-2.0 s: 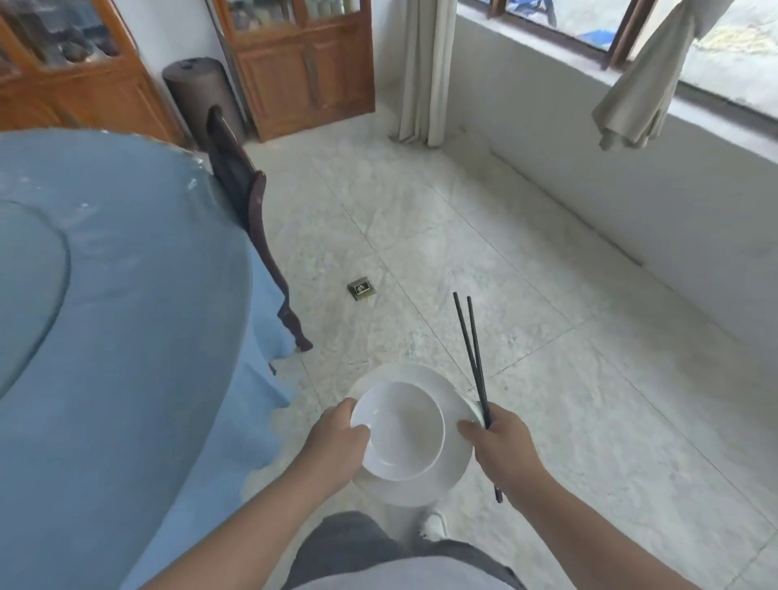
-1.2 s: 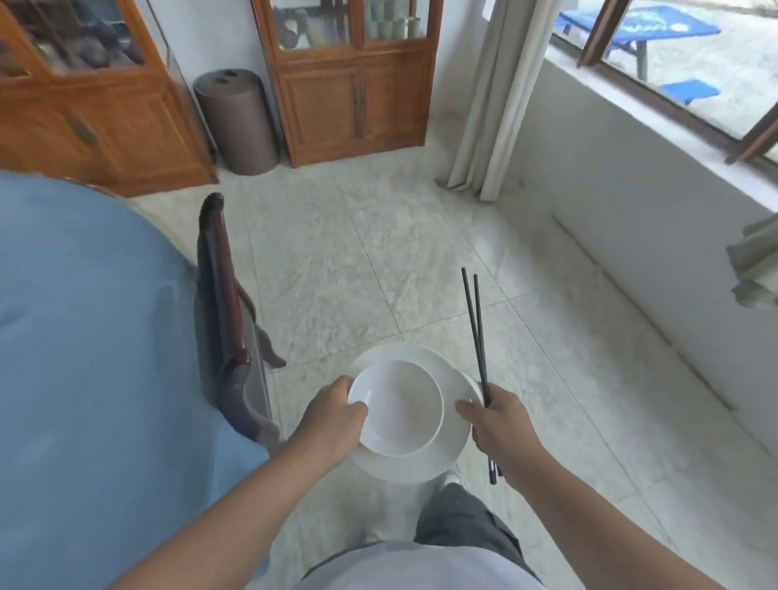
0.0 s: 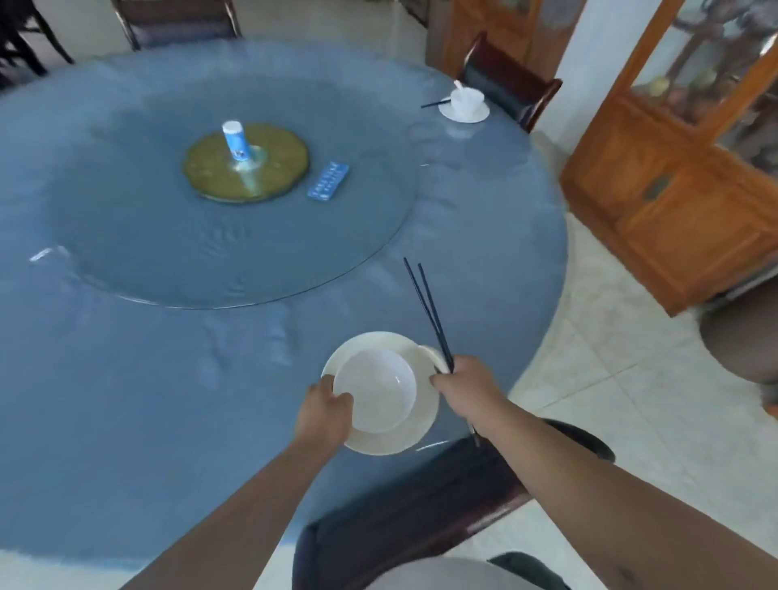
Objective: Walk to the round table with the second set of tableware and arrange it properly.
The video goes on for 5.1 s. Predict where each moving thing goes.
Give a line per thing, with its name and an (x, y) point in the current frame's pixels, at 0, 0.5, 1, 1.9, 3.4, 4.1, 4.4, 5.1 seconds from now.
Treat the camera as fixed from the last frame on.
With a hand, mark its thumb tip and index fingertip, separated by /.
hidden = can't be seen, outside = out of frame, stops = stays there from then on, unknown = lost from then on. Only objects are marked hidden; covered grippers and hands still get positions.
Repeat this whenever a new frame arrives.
white plate: (381, 393) (348, 365) stops
white bowl: (376, 389) (343, 362) (350, 353) stops
white ceramic spoon: (435, 359) (386, 332) (390, 334) (358, 348) stops
pair of black chopsticks: (445, 349) (393, 328) (398, 328) (399, 316) (376, 347) (370, 350) (371, 351) (367, 338)
left hand: (340, 399)/(341, 382) (321, 381)/(320, 377) (335, 366)/(315, 356) (331, 376)/(315, 366) (388, 404)/(398, 404) (344, 388)/(334, 376) (341, 388)/(333, 385) (304, 486)/(244, 468)
right hand: (433, 378)/(434, 380) (392, 349)/(395, 352) (392, 344)/(392, 353) (382, 335)/(399, 337) (388, 376)/(397, 379) (383, 372)/(390, 379) (384, 375)/(389, 381) (389, 435)/(373, 405)

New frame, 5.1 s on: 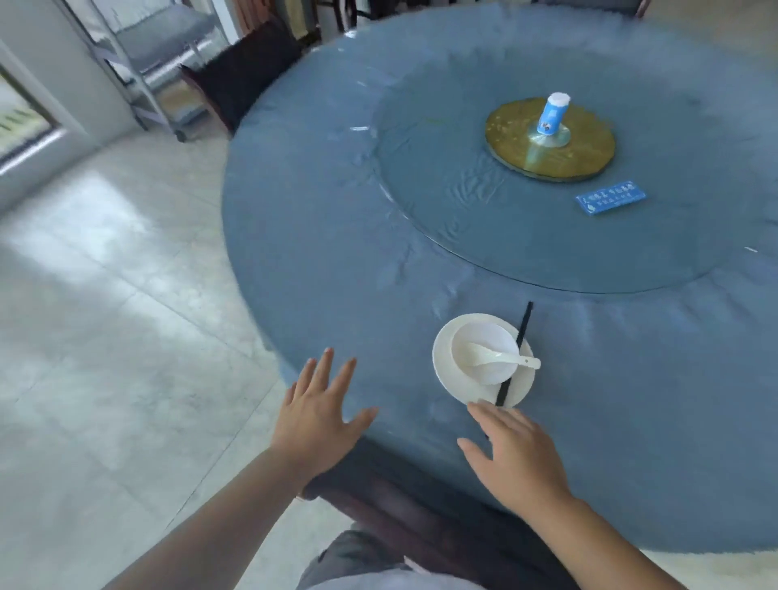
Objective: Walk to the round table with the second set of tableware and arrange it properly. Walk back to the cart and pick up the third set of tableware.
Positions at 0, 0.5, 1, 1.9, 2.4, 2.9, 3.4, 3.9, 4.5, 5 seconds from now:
left hand: (373, 407)/(352, 355) (151, 543)/(79, 497) outside outside outside (36, 9)/outside outside outside outside outside
right hand: (460, 444)/(470, 409) (178, 526)/(180, 425) outside/(16, 403) outside/(6, 164) (1, 92)/(37, 77) (57, 19)/(86, 14) outside outside outside outside

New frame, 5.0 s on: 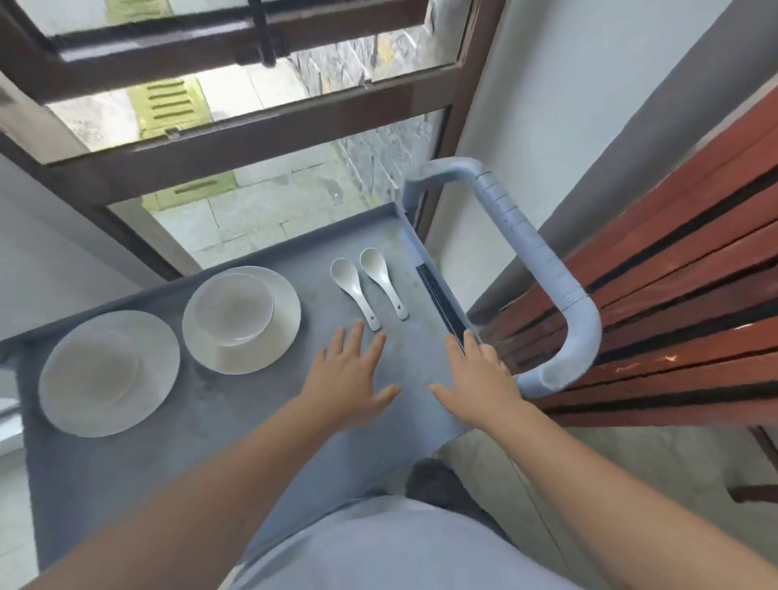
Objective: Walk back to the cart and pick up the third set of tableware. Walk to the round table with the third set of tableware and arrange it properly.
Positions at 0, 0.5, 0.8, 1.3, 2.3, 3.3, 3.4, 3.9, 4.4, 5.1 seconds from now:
white plate: (242, 320) (242, 320) (242, 320) (242, 320) (242, 320) (248, 324) (250, 330) (252, 382) outside outside
white bowl: (233, 308) (233, 308) (233, 308) (233, 308) (233, 308) (246, 321) (251, 330) (254, 391) outside outside
white ceramic spoon: (353, 290) (352, 291) (358, 319) (357, 329) (356, 333) (295, 301) (289, 298) (295, 319) (230, 491) outside
pair of black chopsticks: (442, 305) (442, 305) (437, 314) (430, 325) (365, 310) (304, 290) (313, 301) (321, 325) (265, 466) outside
left hand: (397, 384)/(381, 327) (408, 370)/(383, 322) (413, 408)/(393, 353) (398, 423)/(389, 368) (300, 386)/(262, 349) (227, 350)/(212, 346) (224, 357)/(211, 351) (231, 417)/(223, 407) outside unknown
right hand: (430, 381)/(451, 331) (447, 386)/(451, 336) (452, 378)/(449, 348) (448, 354)/(444, 339) (354, 342)/(372, 347) (296, 306)/(303, 310) (297, 310)/(303, 311) (300, 341)/(292, 340) (258, 523)/(252, 528) outside

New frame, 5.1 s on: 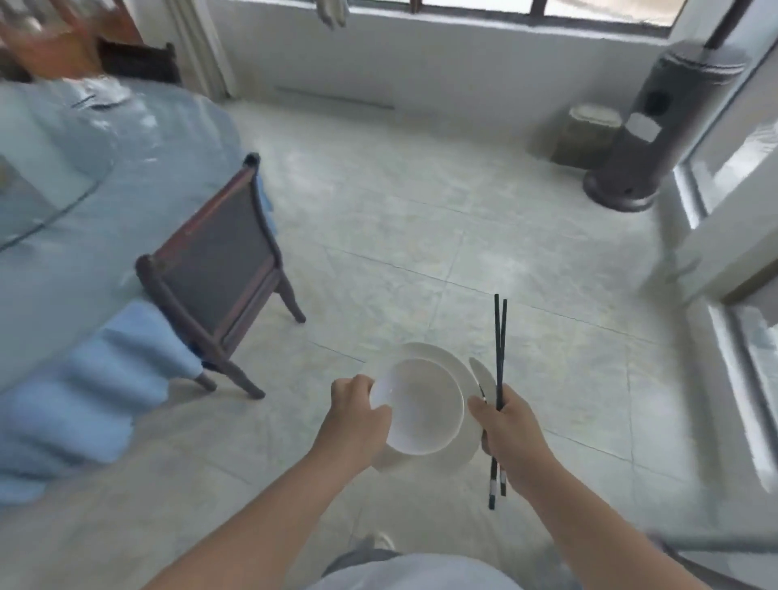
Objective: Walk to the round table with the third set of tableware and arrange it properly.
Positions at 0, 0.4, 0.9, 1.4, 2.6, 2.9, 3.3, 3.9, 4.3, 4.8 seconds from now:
white plate: (421, 410) (301, 309) (203, 201) (121, 205) (120, 225) stops
white bowl: (417, 405) (298, 304) (202, 201) (119, 203) (96, 194) (101, 203) (115, 223) stops
white ceramic spoon: (483, 378) (324, 255) (203, 138) (117, 155) (80, 161) (82, 168) (95, 196) stops
pair of black chopsticks: (500, 397) (353, 276) (232, 166) (150, 176) (115, 181) (126, 165) (128, 193) (147, 194) (138, 210) (141, 214)
left hand: (378, 402)/(380, 391) (268, 314)/(267, 304) (178, 214)/(171, 213) (94, 213)/(93, 216) (98, 191)/(100, 191) (93, 210)/(98, 209) (97, 237)/(103, 238) (170, 204)/(178, 205) (169, 218)/(171, 214) (144, 231)/(136, 240)
right hand: (473, 401)/(469, 401) (340, 291)/(342, 295) (228, 179)/(228, 181) (149, 187)/(148, 188) (118, 198)/(126, 193) (124, 186)/(125, 185) (124, 209)/(130, 205) (148, 206)/(145, 206) (151, 217)/(161, 218) (154, 219)/(157, 219)

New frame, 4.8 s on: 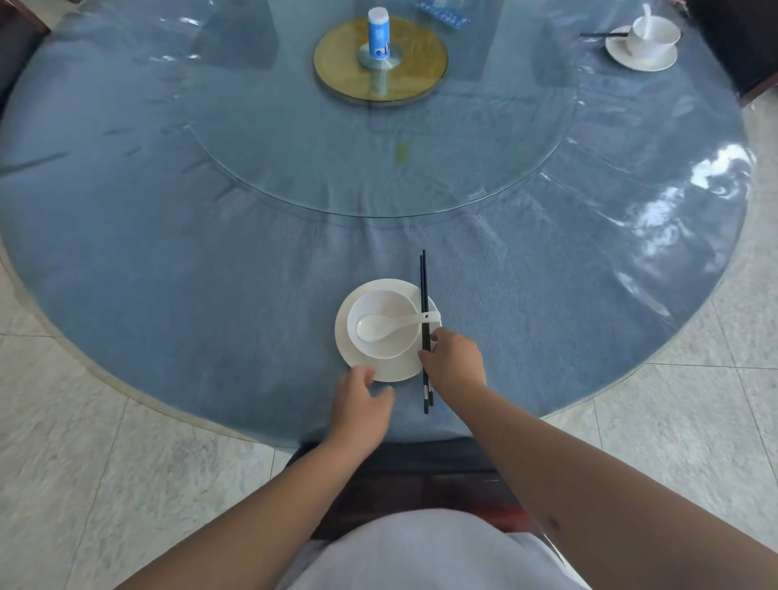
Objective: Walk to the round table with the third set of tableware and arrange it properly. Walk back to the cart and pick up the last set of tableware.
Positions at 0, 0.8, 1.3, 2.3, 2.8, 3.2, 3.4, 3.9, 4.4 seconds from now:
left hand: (385, 387)/(373, 371) (349, 352)/(356, 346) (343, 354)/(320, 343) outside unknown
right hand: (427, 354)/(433, 352) (431, 342)/(437, 352) (453, 348)/(454, 357) outside unknown

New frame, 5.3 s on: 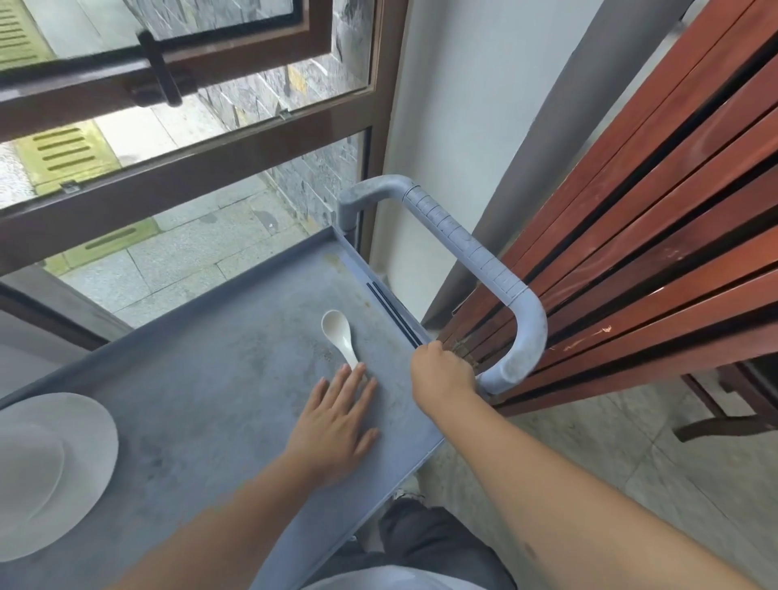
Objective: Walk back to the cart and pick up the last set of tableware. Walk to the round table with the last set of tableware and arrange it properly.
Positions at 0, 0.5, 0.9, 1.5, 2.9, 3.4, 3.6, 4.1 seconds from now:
white plate: (30, 474) (30, 474) (30, 474) (30, 474) (165, 479) (320, 500) (421, 546) outside
white bowl: (15, 474) (15, 474) (15, 474) (15, 474) (158, 477) (310, 488) (422, 532) outside
white ceramic spoon: (340, 337) (340, 337) (340, 337) (321, 360) (192, 420) (388, 452) (508, 527) outside
pair of black chopsticks: (411, 337) (391, 348) (386, 347) (337, 351) (229, 413) (405, 446) (515, 527) outside
left hand: (376, 427)/(368, 381) (370, 439)/(364, 392) (372, 439)/(365, 388) (314, 456)/(290, 401) (105, 496)/(99, 488) (262, 492)/(277, 474) (381, 523)/(386, 505) outside
right hand: (430, 377)/(428, 356) (405, 366)/(411, 356) (396, 366)/(399, 361) (332, 375)/(341, 375) (223, 437)/(218, 442) (381, 467)/(378, 458) (484, 528)/(484, 523) outside

